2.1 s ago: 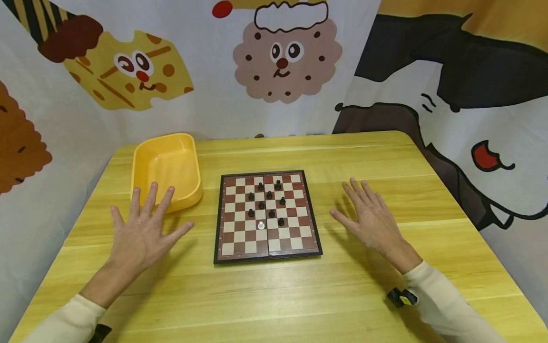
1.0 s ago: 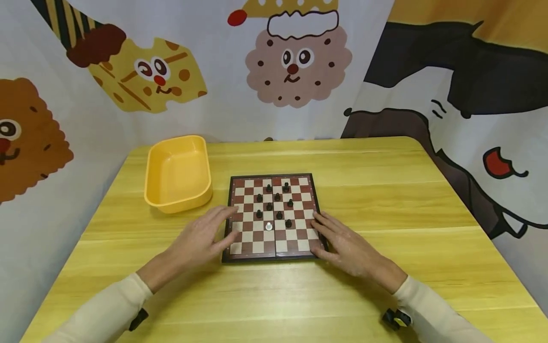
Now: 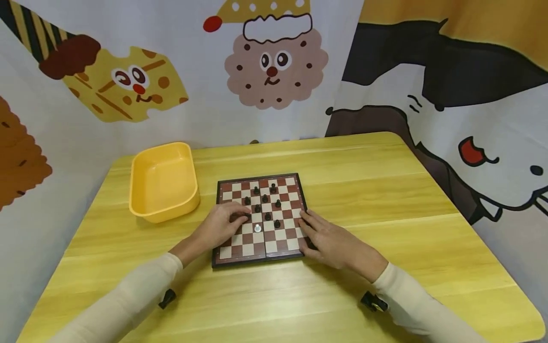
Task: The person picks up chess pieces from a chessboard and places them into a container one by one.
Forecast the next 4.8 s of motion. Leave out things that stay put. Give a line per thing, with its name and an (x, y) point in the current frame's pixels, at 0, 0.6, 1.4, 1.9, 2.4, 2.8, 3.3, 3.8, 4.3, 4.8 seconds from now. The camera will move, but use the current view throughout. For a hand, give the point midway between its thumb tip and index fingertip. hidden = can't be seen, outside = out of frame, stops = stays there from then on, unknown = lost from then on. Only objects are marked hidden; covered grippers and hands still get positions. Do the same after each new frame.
black chess pawn: (247, 216) (235, 206) (185, 178) (163, 178) (170, 185) stops
left hand: (249, 217) (239, 205) (194, 176) (172, 174) (175, 177) (184, 181) (222, 195) (254, 224) (258, 227) (255, 219)

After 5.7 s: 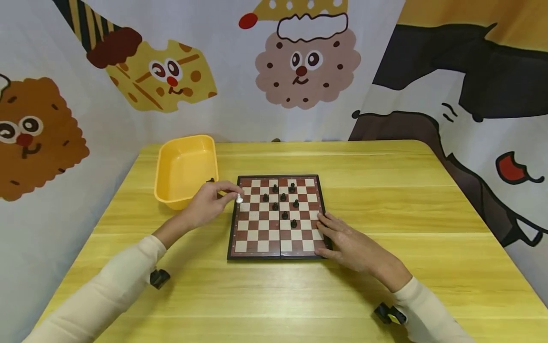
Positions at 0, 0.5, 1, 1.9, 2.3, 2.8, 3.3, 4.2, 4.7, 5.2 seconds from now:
white chess pawn: (239, 199) (214, 178) (203, 171) hidden hidden (203, 175) stops
black chess pawn: (265, 198) (265, 198) (265, 198) (265, 198) (265, 198) (265, 198) (265, 198) (261, 191) (250, 185) (233, 173)
left hand: (240, 195) (215, 174) (203, 169) (212, 172) (229, 171) (254, 187) (269, 197) (263, 188) (253, 183) (235, 169)

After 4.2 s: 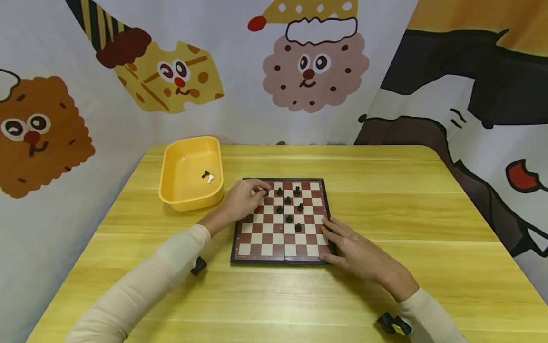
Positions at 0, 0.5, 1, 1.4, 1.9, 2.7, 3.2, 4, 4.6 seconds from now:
black chess pawn: (266, 193) (255, 187) (239, 175) (220, 171) (209, 180) stops
left hand: (269, 191) (258, 185) (241, 171) (222, 168) (207, 165) (225, 170) (250, 182) (285, 209) (284, 208)

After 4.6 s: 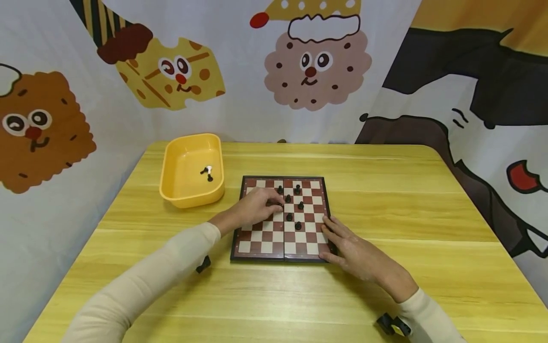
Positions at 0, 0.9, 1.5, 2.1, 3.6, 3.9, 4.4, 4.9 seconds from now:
black chess pawn: (281, 206) (276, 194) (254, 176) (220, 160) hidden hidden hidden (214, 173)
left hand: (285, 207) (280, 195) (258, 176) (223, 160) (232, 160) (239, 163) (255, 168) (274, 186)

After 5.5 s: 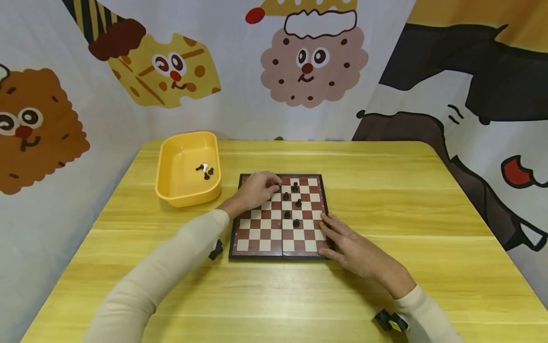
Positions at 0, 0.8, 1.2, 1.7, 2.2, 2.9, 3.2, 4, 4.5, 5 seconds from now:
black chess pawn: (278, 187) (269, 181) (254, 172) (226, 163) (208, 160) hidden hidden hidden (192, 192) (192, 192)
left hand: (282, 186) (271, 179) (257, 169) (227, 158) (209, 155) (211, 154) (220, 158) (265, 182) (289, 209) (292, 214)

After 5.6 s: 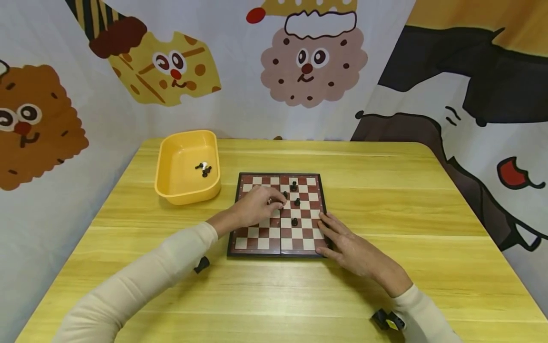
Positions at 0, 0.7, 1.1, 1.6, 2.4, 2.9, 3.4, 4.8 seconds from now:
black chess pawn: (282, 206) (264, 186) (247, 172) (219, 156) (210, 177) stops
left hand: (285, 204) (266, 186) (250, 170) (222, 152) (203, 155) (212, 155) (239, 163) (287, 191)

